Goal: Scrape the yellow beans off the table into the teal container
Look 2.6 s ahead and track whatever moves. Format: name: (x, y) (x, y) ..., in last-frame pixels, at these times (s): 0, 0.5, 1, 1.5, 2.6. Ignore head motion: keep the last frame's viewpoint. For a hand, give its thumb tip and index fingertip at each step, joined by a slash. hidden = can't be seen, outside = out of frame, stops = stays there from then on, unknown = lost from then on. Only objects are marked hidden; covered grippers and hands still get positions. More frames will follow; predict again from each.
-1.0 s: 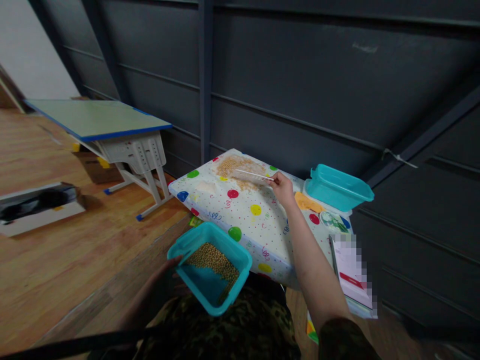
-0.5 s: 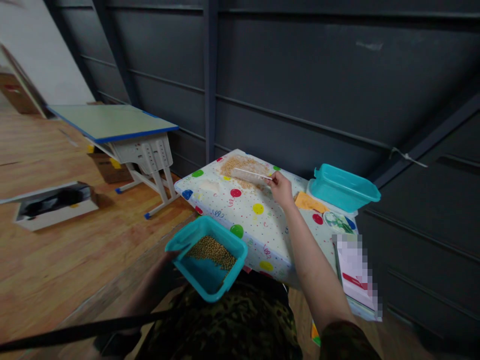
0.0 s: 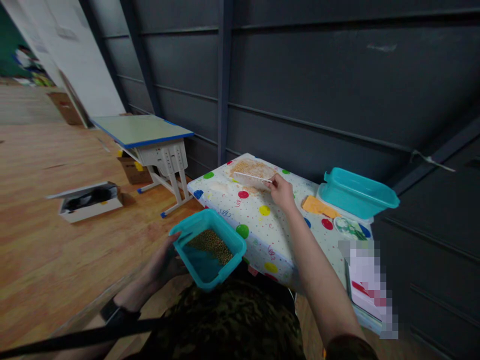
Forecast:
teal container with yellow beans: (208, 248) (209, 246) (206, 245) (205, 250) (218, 256)
white slotted plastic tray: (253, 175) (267, 179) (281, 183) (280, 182) (255, 184)
left hand: (183, 232)/(191, 240) (183, 236)/(190, 238) (181, 232)/(193, 235) (180, 240)/(192, 240) (194, 244)/(200, 250)
right hand: (266, 184)/(270, 186) (282, 181)/(283, 182) (296, 187)/(294, 184) (290, 192)/(289, 194) (266, 194)/(264, 199)

